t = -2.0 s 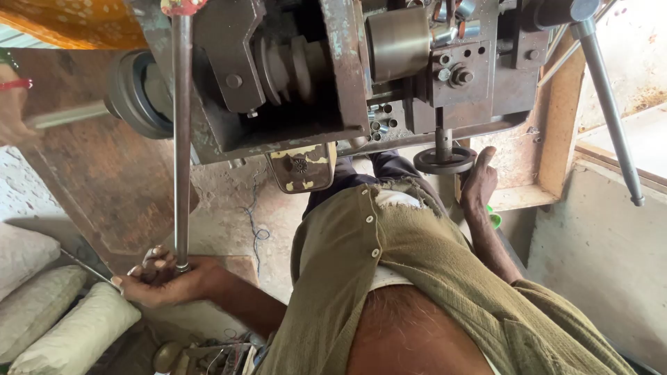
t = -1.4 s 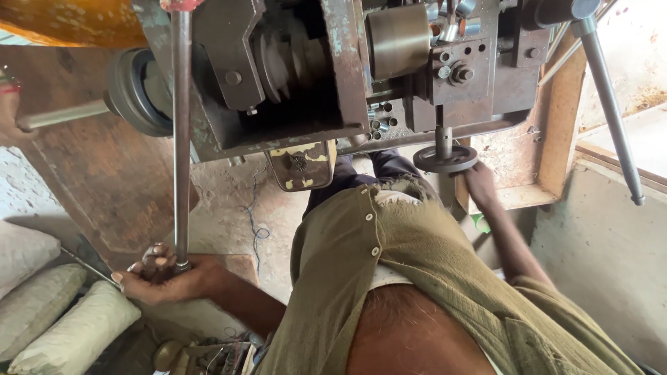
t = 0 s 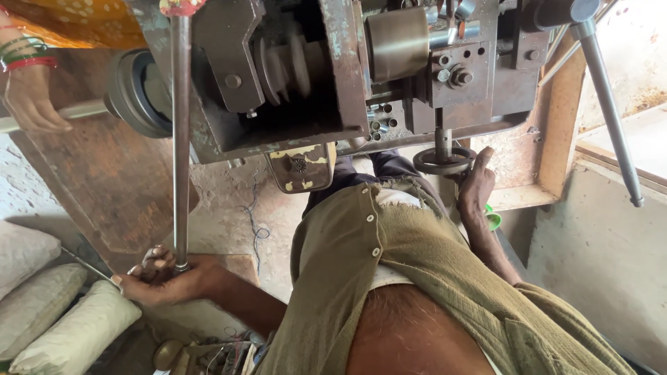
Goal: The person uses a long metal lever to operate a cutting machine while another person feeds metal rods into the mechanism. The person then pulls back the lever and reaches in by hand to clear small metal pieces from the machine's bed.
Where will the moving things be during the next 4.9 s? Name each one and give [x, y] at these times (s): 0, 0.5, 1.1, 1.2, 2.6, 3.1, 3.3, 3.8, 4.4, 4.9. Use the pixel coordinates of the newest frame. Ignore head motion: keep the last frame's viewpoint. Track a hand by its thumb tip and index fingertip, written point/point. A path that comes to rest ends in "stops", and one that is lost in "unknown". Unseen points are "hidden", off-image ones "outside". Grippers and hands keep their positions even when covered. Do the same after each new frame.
left hand: [145, 277]/[120, 271] [132, 288]/[121, 268] [152, 268]/[125, 271] [152, 266]/[127, 272] [158, 251]/[127, 274] [139, 283]/[124, 265] [150, 264]/[125, 269] [172, 246]/[137, 283] [128, 288]/[117, 267] [141, 267]/[126, 265]
right hand: [493, 152]/[459, 153] [500, 149]/[464, 170] [462, 167]/[454, 170] [441, 180]/[432, 183] [496, 151]/[459, 161] [492, 150]/[461, 169] [409, 163]/[411, 164] [425, 160]/[417, 162] [437, 165]/[433, 159] [495, 150]/[462, 166]

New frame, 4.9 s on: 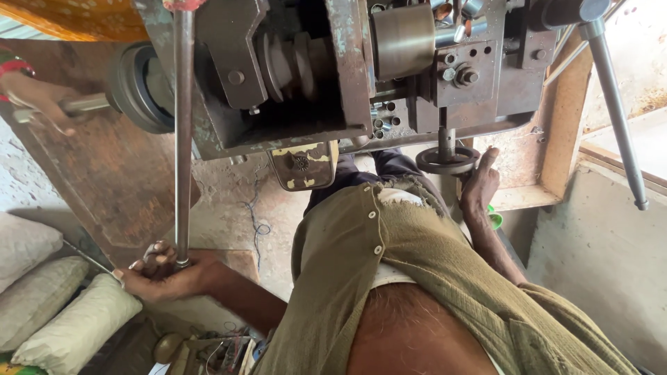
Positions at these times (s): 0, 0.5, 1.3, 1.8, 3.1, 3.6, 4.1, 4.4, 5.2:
left hand: [144, 264]/[129, 262] [152, 272]/[126, 272] [183, 249]/[153, 276] [155, 254]/[122, 273] [147, 280]/[127, 262] [174, 247]/[136, 274] [164, 253]/[131, 269] [160, 251]/[129, 271] [139, 283]/[125, 263]
right hand: [500, 152]/[466, 167] [498, 149]/[470, 176] [439, 161]/[431, 159] [461, 167]/[455, 158] [439, 170]/[434, 182] [438, 178]/[426, 175] [445, 179]/[438, 179] [424, 175]/[423, 172] [504, 150]/[479, 178]

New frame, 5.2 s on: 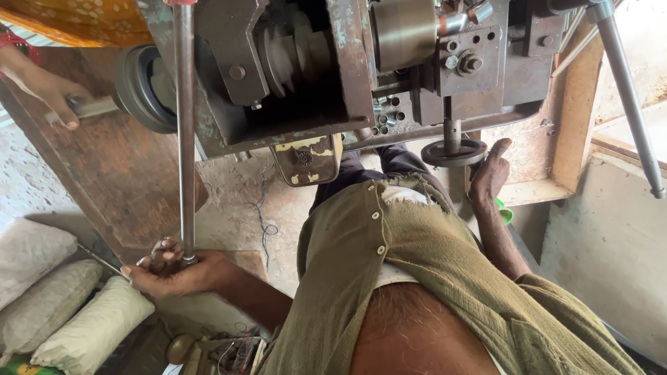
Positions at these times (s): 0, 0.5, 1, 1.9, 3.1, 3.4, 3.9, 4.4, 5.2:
left hand: [145, 280]/[131, 260] [172, 245]/[137, 265] [180, 244]/[154, 274] [141, 281]/[138, 260] [167, 250]/[135, 271] [189, 246]/[156, 276] [153, 264]/[126, 264] [154, 269]/[135, 258] [158, 267]/[132, 260]
right hand: [510, 143]/[484, 172] [465, 156]/[459, 163] [442, 151]/[434, 153] [504, 146]/[468, 151] [469, 168]/[458, 178] [440, 157]/[423, 157] [469, 160]/[463, 153] [506, 148]/[469, 154] [472, 156]/[458, 176]

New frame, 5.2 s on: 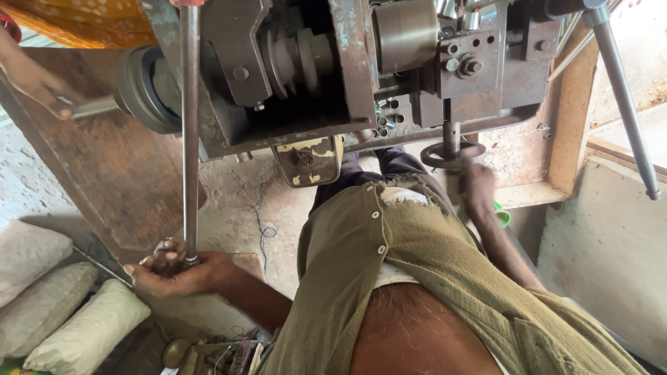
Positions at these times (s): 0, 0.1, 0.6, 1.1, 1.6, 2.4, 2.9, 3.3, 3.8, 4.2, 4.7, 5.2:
long steel lever: [191, 129] [190, 131] [191, 130] [183, 129] [191, 131] [200, 129] [198, 123] [175, 129] [168, 122] stops
dark metal handwheel: [452, 154] [451, 154] [449, 150] [448, 152] [449, 153] [430, 144] [436, 141] [446, 138] [442, 148] stops
left hand: [153, 269]/[126, 262] [177, 255]/[144, 270] [179, 243]/[145, 277] [139, 280]/[122, 262] [169, 246]/[138, 262] [172, 244]/[193, 237] [183, 245]/[172, 237] [157, 262]/[130, 272] [115, 272]/[117, 256] [116, 267]/[128, 256] [114, 268]/[130, 255] [121, 273]/[127, 258]
right hand: [467, 155]/[453, 174] [429, 164]/[423, 180] [425, 164]/[420, 161] [455, 177]/[442, 177] [419, 166]/[417, 160] [432, 141]/[421, 142] [428, 138]/[415, 140] [414, 143]/[417, 139] [454, 154]/[452, 148] [475, 147]/[450, 166] [493, 141]/[469, 169] [495, 134]/[468, 162]

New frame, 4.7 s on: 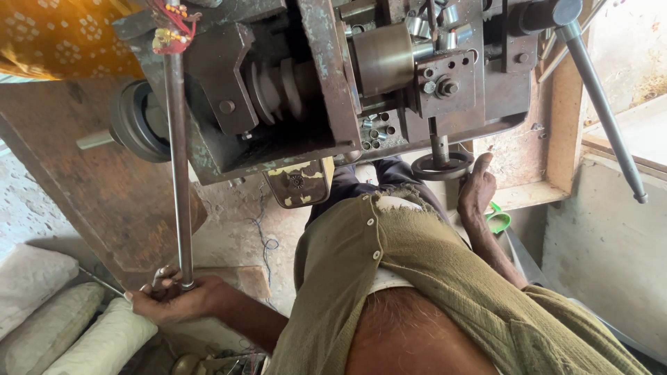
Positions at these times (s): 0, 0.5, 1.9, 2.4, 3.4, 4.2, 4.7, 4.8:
long steel lever: [179, 154] [177, 155] [204, 129] [195, 124] [234, 152] [269, 118] [244, 104] [237, 124]
dark metal handwheel: [441, 166] [439, 165] [427, 156] [396, 164] stops
left hand: [130, 300]/[144, 286] [137, 304]/[142, 288] [223, 246]/[215, 234] [248, 233]/[222, 216] [271, 231]/[244, 215] [300, 213]/[280, 192] [289, 197]/[271, 179] [283, 211]/[263, 196]
right hand: [491, 158]/[470, 185] [493, 151]/[469, 178] [431, 170]/[430, 153] [460, 114]/[473, 100] [464, 4]/outside [501, 6]/outside outside outside

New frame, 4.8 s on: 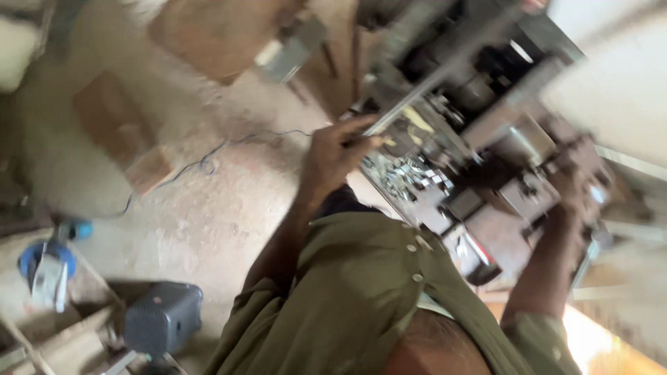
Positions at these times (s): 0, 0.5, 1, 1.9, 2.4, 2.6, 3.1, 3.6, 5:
long steel lever: [448, 69] [285, 59] [293, 36] [362, 22] [383, 24] [381, 27] [380, 30] [372, 34] [362, 55]
left hand: [376, 142]/[373, 119] [262, 161]/[247, 143] [256, 153]/[243, 135] [289, 126]/[280, 105] [297, 121]/[289, 100] [297, 123]/[289, 101] [304, 122]/[294, 102] stops
right hand: [548, 155]/[554, 145] [547, 113]/[547, 100] [486, 93]/[512, 75] [545, 141]/[561, 144] [490, 185]/[519, 190] [486, 188]/[508, 193] [504, 229]/[505, 217] [533, 255]/[532, 247] [472, 252]/[484, 251]

